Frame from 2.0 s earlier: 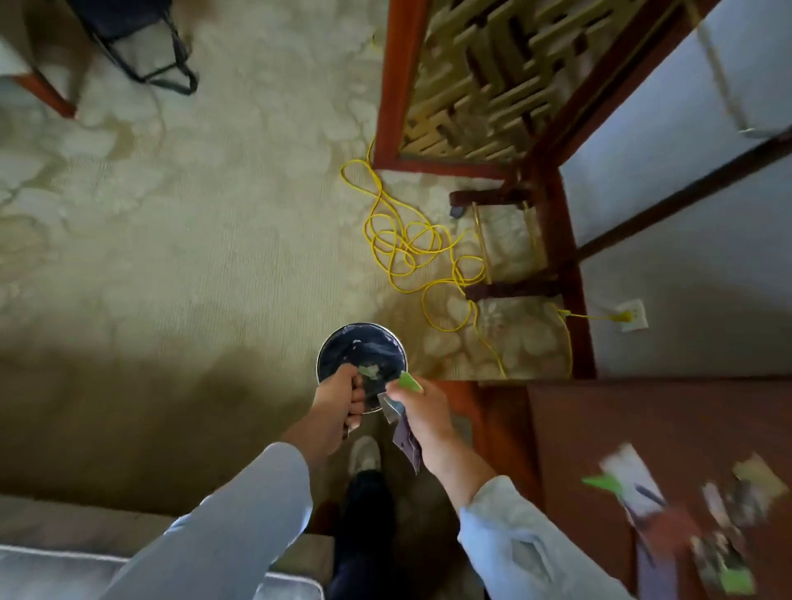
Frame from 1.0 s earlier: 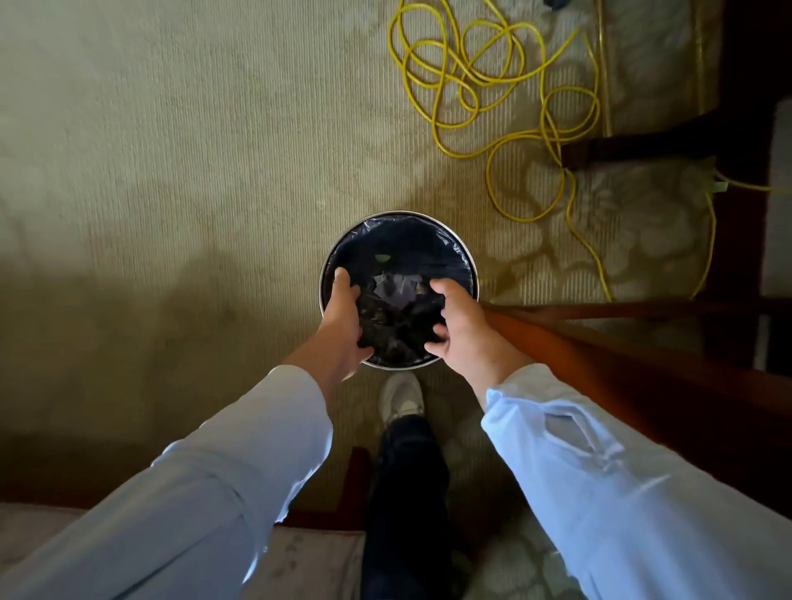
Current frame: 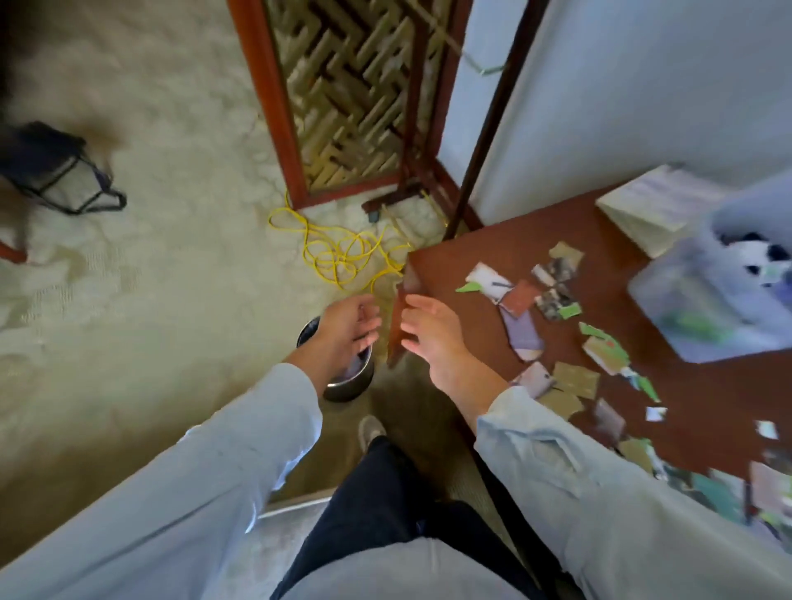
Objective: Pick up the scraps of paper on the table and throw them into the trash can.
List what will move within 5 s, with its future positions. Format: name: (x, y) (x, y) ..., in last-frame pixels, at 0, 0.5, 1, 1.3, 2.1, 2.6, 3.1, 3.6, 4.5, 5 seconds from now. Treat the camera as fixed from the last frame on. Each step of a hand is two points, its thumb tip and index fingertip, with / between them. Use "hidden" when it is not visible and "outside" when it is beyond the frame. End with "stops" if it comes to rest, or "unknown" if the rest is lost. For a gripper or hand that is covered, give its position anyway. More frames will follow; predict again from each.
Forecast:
small tan paper scrap: (566, 256) (566, 256) (566, 256) (557, 256) (570, 271) hidden hidden hidden hidden hidden
dark printed paper scraps: (553, 302) (553, 302) (553, 302) (553, 302) (553, 302) (553, 302) (542, 302) (556, 296) (559, 314) (520, 312)
left hand: (371, 299)/(379, 299) (509, 257)/(516, 258) (556, 240)/(557, 231) (548, 249)/(547, 239) (553, 255)/(561, 248) (558, 254)/(561, 250) (553, 251)/(561, 257) (545, 281)/(537, 279) (515, 280)/(513, 271) (465, 292)/(477, 267)
right hand: (405, 320)/(402, 303) (552, 292)/(551, 274) (570, 253)/(585, 248) (554, 255)/(573, 242) (588, 274)/(581, 261) (565, 275)/(568, 280) (549, 300)/(561, 285) (576, 294)/(571, 281) (557, 286)/(557, 293) (521, 286)/(521, 289)

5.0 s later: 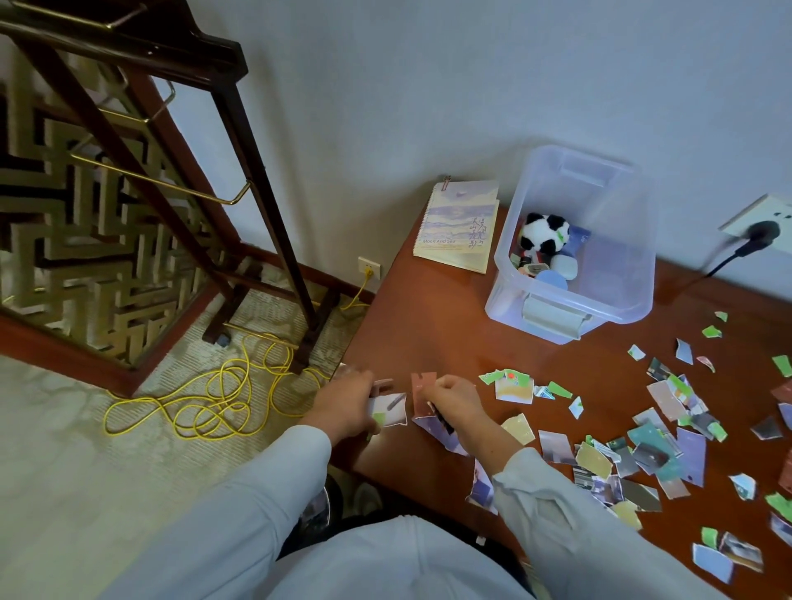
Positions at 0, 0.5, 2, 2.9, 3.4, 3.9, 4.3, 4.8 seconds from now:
dark printed paper scraps: (441, 418) hidden (285, 502) hidden hidden hidden hidden hidden
reddish-brown paper scrap: (423, 392) (425, 389) (250, 506) hidden hidden hidden hidden hidden
white and green paper scraps: (387, 409) (384, 387) (226, 509) hidden hidden hidden hidden hidden
left hand: (381, 427)/(373, 393) (387, 391)/(390, 399) (233, 515)/(238, 508) (276, 533)/(277, 530) (267, 541)/(269, 526) (266, 529)/(270, 518) (294, 488)/(297, 473) (420, 421)/(421, 408)
right hand: (424, 390)/(426, 396) (416, 399)/(444, 391) (251, 492)/(255, 505) (297, 499)/(304, 498) (294, 509)/(292, 504) (308, 505)/(301, 496) (350, 482)/(341, 472) (463, 434)/(455, 420)

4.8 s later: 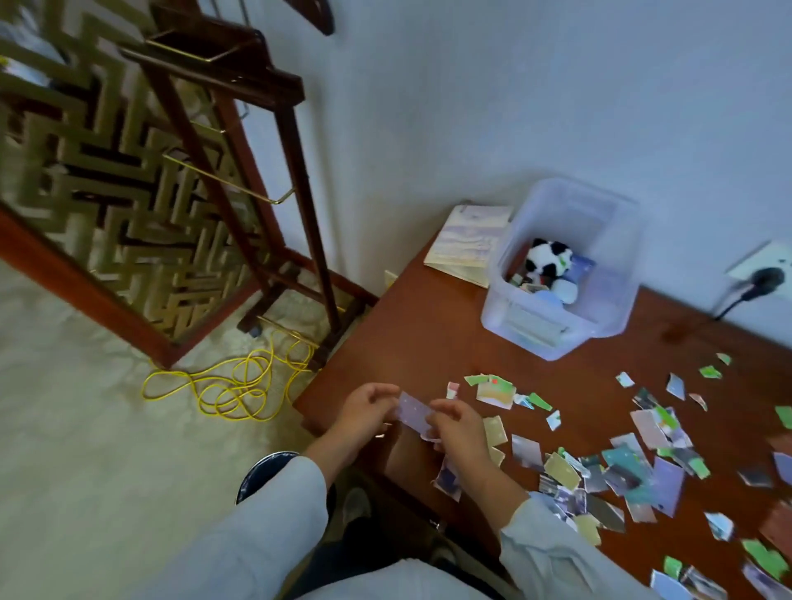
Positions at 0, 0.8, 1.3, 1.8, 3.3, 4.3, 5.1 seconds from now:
lavender paper scrap: (413, 413) (421, 422) (449, 405) (457, 436) (473, 438) stops
tan paper scrap: hidden hidden hidden (485, 432) (522, 434) hidden hidden
left hand: (395, 401)/(398, 390) (410, 413)/(420, 398) (441, 396)/(446, 411) (481, 459)/(459, 435) (485, 465)/(481, 439) (478, 425)/(496, 422) (489, 413)/(492, 423)
right hand: (432, 417)/(427, 405) (431, 419)/(440, 406) (495, 414)/(478, 410) (490, 443)/(495, 423) (524, 433)/(515, 421) (520, 455)/(512, 432) (520, 453)/(513, 432)

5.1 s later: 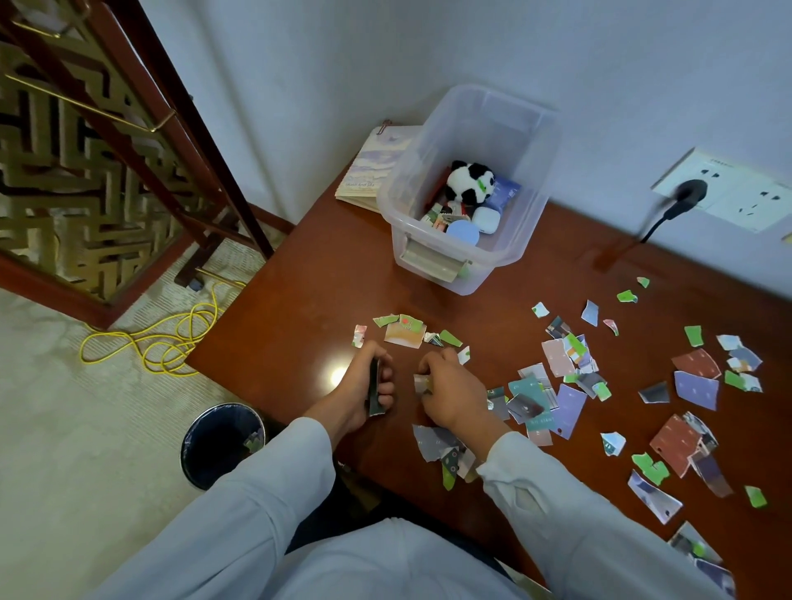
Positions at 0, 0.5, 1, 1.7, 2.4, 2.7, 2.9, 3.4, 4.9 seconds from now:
lavender paper scrap: (375, 386) (377, 379) (348, 319) (358, 324) (380, 315) (364, 319) (348, 321) (309, 338) (212, 398)
orange and green paper scraps: (405, 332) (405, 332) (400, 330) (400, 333) (402, 336) (392, 332) (377, 335) (361, 347) (280, 382)
left hand: (390, 356)/(390, 366) (381, 357)/(396, 360) (367, 323)/(366, 328) (367, 336)/(359, 321) (389, 328)/(384, 320) (372, 330)/(369, 328) (359, 330)/(357, 323) (327, 339)/(331, 333) (232, 386)/(232, 398)
right hand: (426, 393)/(420, 372) (428, 380)/(434, 380) (409, 338)/(412, 323) (400, 339)/(411, 323) (403, 335)/(402, 326) (393, 327)/(389, 328) (374, 327)/(373, 335) (361, 353)/(358, 350) (264, 389)/(260, 388)

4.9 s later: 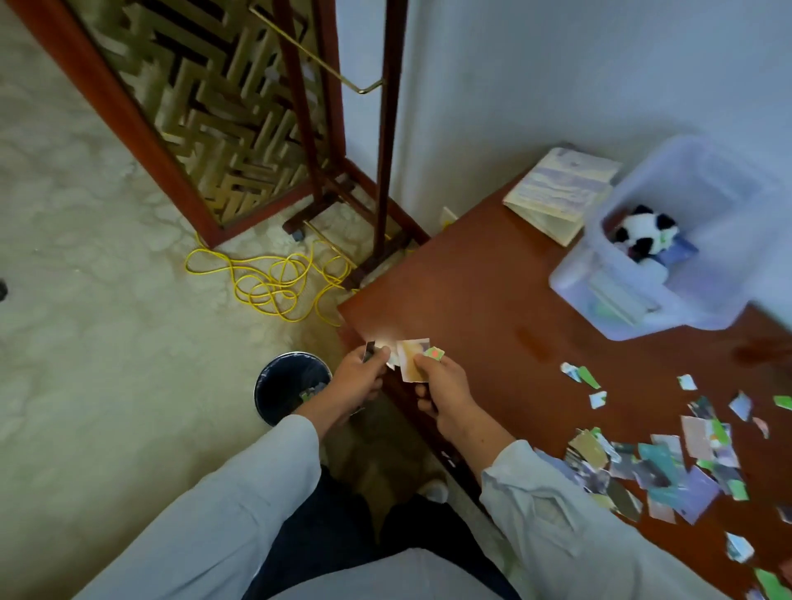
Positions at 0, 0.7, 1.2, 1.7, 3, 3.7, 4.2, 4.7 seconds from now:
lavender paper scrap: (369, 353) (263, 365) hidden hidden hidden hidden hidden hidden
orange and green paper scraps: (416, 359) (300, 377) (304, 390) (304, 390) hidden hidden hidden hidden
bunch of gray and mixed paper scraps: (561, 479) (561, 479) (561, 479) (561, 479) (561, 479) (566, 487) (579, 491) (583, 477)
left hand: (388, 348)/(386, 359) (279, 362)/(272, 374) (275, 365)/(291, 381) (269, 376)/(278, 380) (488, 409)/(490, 412) (553, 486)/(567, 471) (562, 494)/(559, 458) (563, 471)/(557, 463)
right hand: (417, 362)/(409, 359) (293, 370)/(291, 373) (294, 377)/(305, 391) (302, 381)/(307, 378) (526, 457)/(534, 446) (558, 506)/(571, 482) (602, 496)/(620, 513) (599, 483)/(600, 476)

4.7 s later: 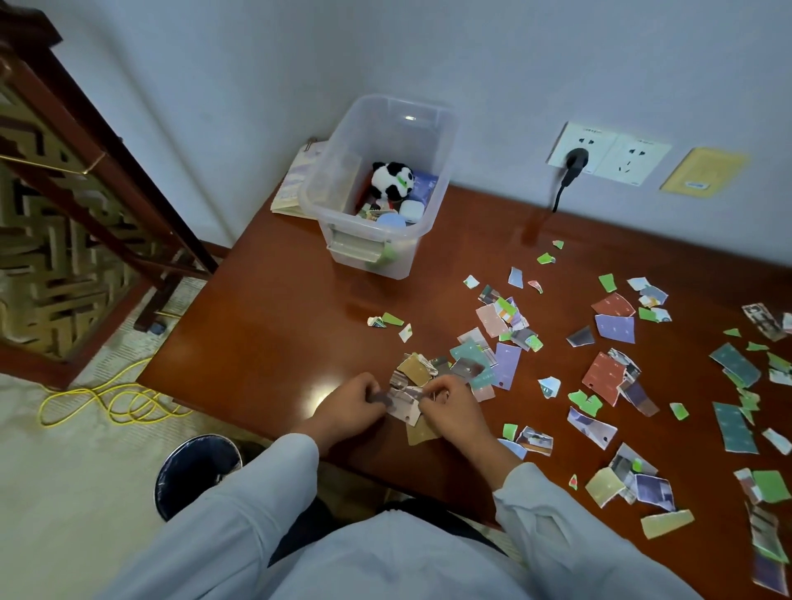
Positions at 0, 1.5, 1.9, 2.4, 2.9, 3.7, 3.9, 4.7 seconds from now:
bunch of gray and mixed paper scraps: (406, 402) (450, 365) (431, 361) (435, 360) (435, 361) (428, 356) (441, 347) (443, 360)
mustard paper scrap: (416, 369) (414, 368) (414, 369) (415, 365) (387, 362) hidden hidden hidden
left hand: (383, 407)/(380, 404) (403, 378)/(399, 360) (410, 378)/(409, 353) (408, 365)/(407, 361) (385, 337)/(398, 350) (408, 365)/(406, 355) (412, 369)/(412, 348) (427, 352)/(417, 352)
right hand: (420, 400)/(421, 393) (442, 353)/(437, 345) (425, 371)/(428, 353) (428, 363)/(428, 363) (428, 369)/(447, 350) (431, 362)/(433, 352) (439, 347)/(442, 333) (427, 337)/(433, 351)

